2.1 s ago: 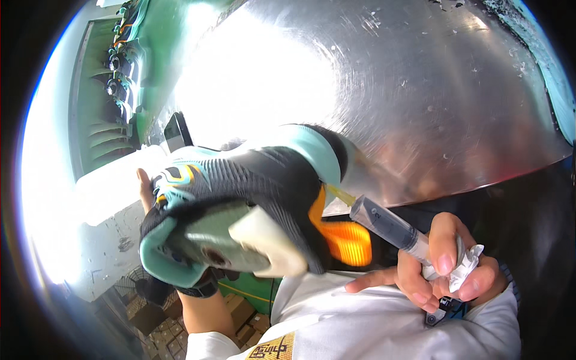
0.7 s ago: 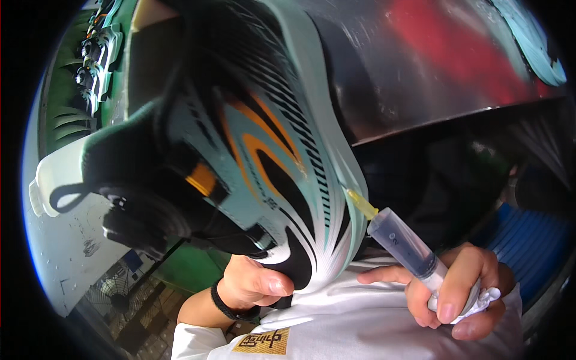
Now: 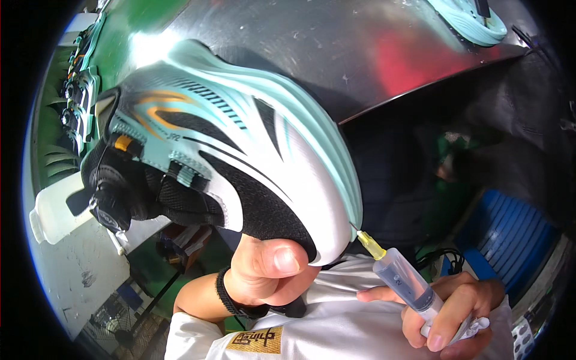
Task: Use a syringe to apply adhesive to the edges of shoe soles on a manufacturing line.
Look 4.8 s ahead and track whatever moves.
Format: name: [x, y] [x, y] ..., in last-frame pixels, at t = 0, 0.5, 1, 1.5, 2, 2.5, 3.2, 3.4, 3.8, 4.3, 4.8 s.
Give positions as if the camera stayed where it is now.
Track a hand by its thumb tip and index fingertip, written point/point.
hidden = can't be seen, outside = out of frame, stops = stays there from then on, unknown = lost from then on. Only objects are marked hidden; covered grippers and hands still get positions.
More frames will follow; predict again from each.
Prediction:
adhesive syringe with yellow needle and tissue pad: [408, 283] [436, 268] [408, 258] [410, 247] [415, 15] [413, 15] [450, 30] [444, 1] hidden hidden [273, 115]
black and mint sneaker: [229, 157] [259, 116] [256, 78] [228, 61] [98, 49] [84, 86] stops
black and mint sneaker: hidden hidden outside outside outside outside [224, 57] [217, 57] [58, 104] [85, 113] [82, 62]
left hand: [285, 254]/[305, 156] [353, 199]/[367, 83] [333, 77]/[373, 40] [284, 37]/[379, 17] [105, 50]/[110, 51] outside outside outside unknown
right hand: outside/[436, 344] outside/[462, 339] [391, 316]/[386, 309] [396, 326]/[393, 315] [428, 107]/[415, 54] [423, 80]/[410, 35] [454, 105]/[445, 53] [493, 151]/[467, 58] unknown

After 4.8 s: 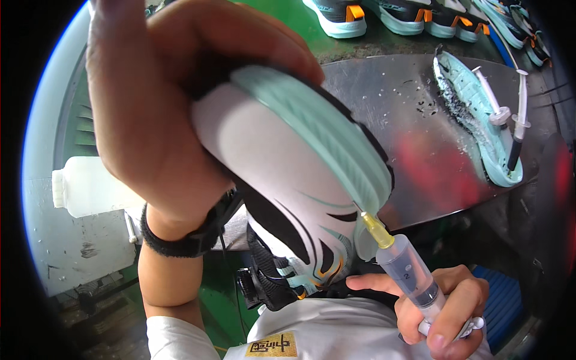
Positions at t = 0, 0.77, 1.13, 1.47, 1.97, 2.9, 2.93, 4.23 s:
adhesive syringe with yellow needle and tissue pad: [411, 273] [389, 261] [403, 268] [409, 272] [393, 280] [395, 278] [396, 277] [435, 335]
black and mint sneaker: [301, 180] [303, 166] [280, 192] [256, 236] [232, 261] [264, 242] [265, 238] [383, 238]
right hand: outside/[438, 341] [425, 328]/[425, 306] [435, 315]/[434, 295] [460, 308]/[453, 290] [440, 312]/[435, 296] [438, 323]/[427, 308] [439, 325]/[429, 309] outside

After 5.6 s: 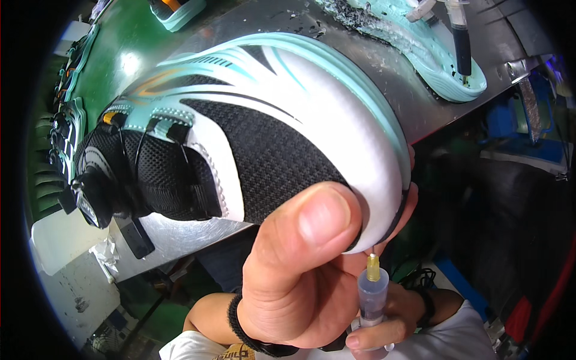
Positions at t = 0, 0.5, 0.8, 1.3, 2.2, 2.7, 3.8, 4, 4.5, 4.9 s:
adhesive syringe with yellow needle and tissue pad: [372, 299] [402, 251] [389, 97] [407, 79] [413, 80] [413, 80] [369, 355] [369, 347] [383, 299] [317, 244]
black and mint sneaker: [248, 144] [46, 136] [68, 87] [57, 92] [76, 109] [66, 125] [73, 132] stops
black and mint sneaker: [177, 12] [177, 12] [177, 12] [168, 8] [188, 59] [188, 59] [175, 186] [189, 183] [187, 170] [150, 147]
left hand: [321, 200]/[363, 133] [166, 105]/[220, 81] [87, 82]/[95, 89] [167, 3]/outside [100, 94]/[99, 94] [90, 115]/[89, 115] [114, 325]/[77, 58] [143, 342]/[83, 57] unknown
right hand: [359, 347]/[337, 335] [365, 356]/[383, 326] [377, 233]/[393, 118] [407, 167]/[403, 113] [389, 179]/[404, 115] [389, 186]/[408, 119] unknown

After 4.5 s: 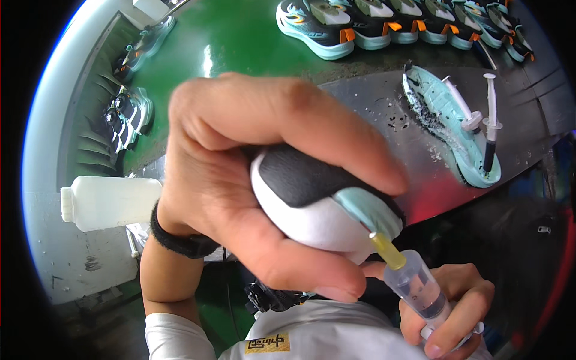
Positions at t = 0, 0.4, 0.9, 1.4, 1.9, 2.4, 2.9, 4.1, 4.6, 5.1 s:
adhesive syringe with yellow needle and tissue pad: [419, 290] [384, 267] [372, 262] [380, 277] [380, 261] [371, 266] [371, 270] [383, 293] [404, 307] [430, 306]
black and mint sneaker: [320, 211] [290, 183] [291, 184] [288, 202] [263, 238] [234, 258] [233, 250] [284, 222] [325, 224] [394, 215]
left hand: [310, 307]/[385, 174] [208, 230]/[289, 91] [178, 160]/[279, 77] [206, 80]/[245, 68] [194, 173]/[195, 145] [188, 261]/[181, 240] [199, 280]/[197, 270] [310, 311]/[322, 270] [350, 295]/[357, 254] [408, 262]/[418, 223]
right hand: outside/[438, 348] [412, 331]/[423, 315] [412, 321]/[415, 306] [409, 319]/[407, 305] [423, 298]/[417, 277] [410, 305]/[404, 287] [407, 306]/[403, 294] [410, 338]/[410, 321] [427, 351]/[426, 337] [442, 352]/[448, 335]

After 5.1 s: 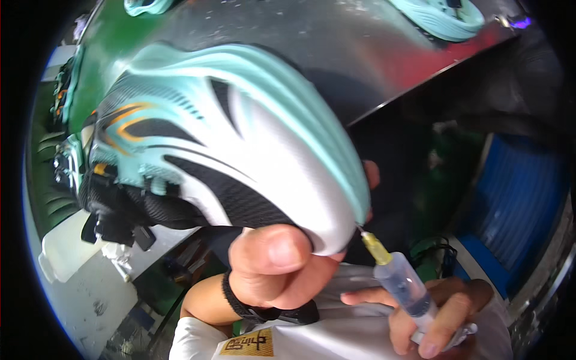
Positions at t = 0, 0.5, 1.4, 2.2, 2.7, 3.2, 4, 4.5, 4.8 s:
adhesive syringe with yellow needle and tissue pad: [406, 288] [425, 267] [401, 262] [393, 18] [406, 19] [437, 15] [107, 353] [201, 326] [220, 223]
black and mint sneaker: [229, 148] [280, 43] outside [62, 123] [62, 123] [62, 123] [62, 123] [62, 123] hidden
black and mint sneaker: [148, 5] [148, 5] [148, 5] [148, 5] hidden [136, 63] [161, 155] [154, 152] [125, 138]
left hand: [277, 247]/[331, 143] [348, 147]/[366, 62] [229, 23]/[339, 4] [80, 90]/[86, 91] [111, 15]/[111, 11] [132, 10]/[136, 42] unknown
right hand: outside/[433, 352] outside/[452, 348] [383, 340]/[377, 322] [400, 134]/[396, 64] [410, 108]/[402, 56] [455, 128]/[438, 58] unknown

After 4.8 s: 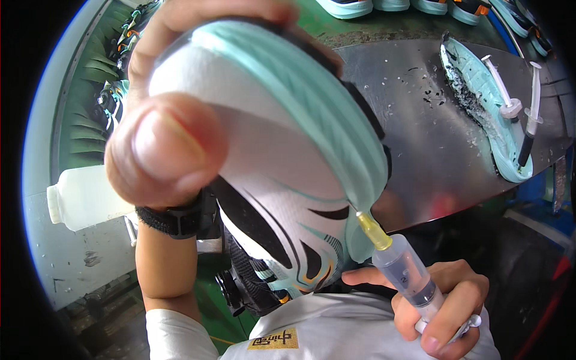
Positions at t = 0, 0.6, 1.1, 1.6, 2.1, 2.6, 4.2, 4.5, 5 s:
adhesive syringe with yellow needle and tissue pad: [408, 273] [403, 262] [387, 266] [398, 272] [385, 259] [368, 267] [410, 309] [433, 314] [455, 309]
black and mint sneaker: [279, 162] [280, 165] [269, 170] [274, 201] [246, 240] [231, 238] [304, 217] [344, 206] [398, 208]
left hand: [140, 241]/[267, 14] [110, 140]/outside [131, 44]/outside [180, 48]/[240, 18] [158, 196]/[167, 166] [186, 262]/[182, 239] [333, 317]/[344, 263] [380, 296]/[385, 240] [449, 276]/[451, 214]
right hand: outside/[444, 346] [428, 353]/[438, 332] [412, 334]/[422, 325] [433, 314]/[427, 304] [433, 296]/[419, 286] [414, 303]/[396, 297] outside/[425, 345] outside/[448, 351] outside/[463, 347]

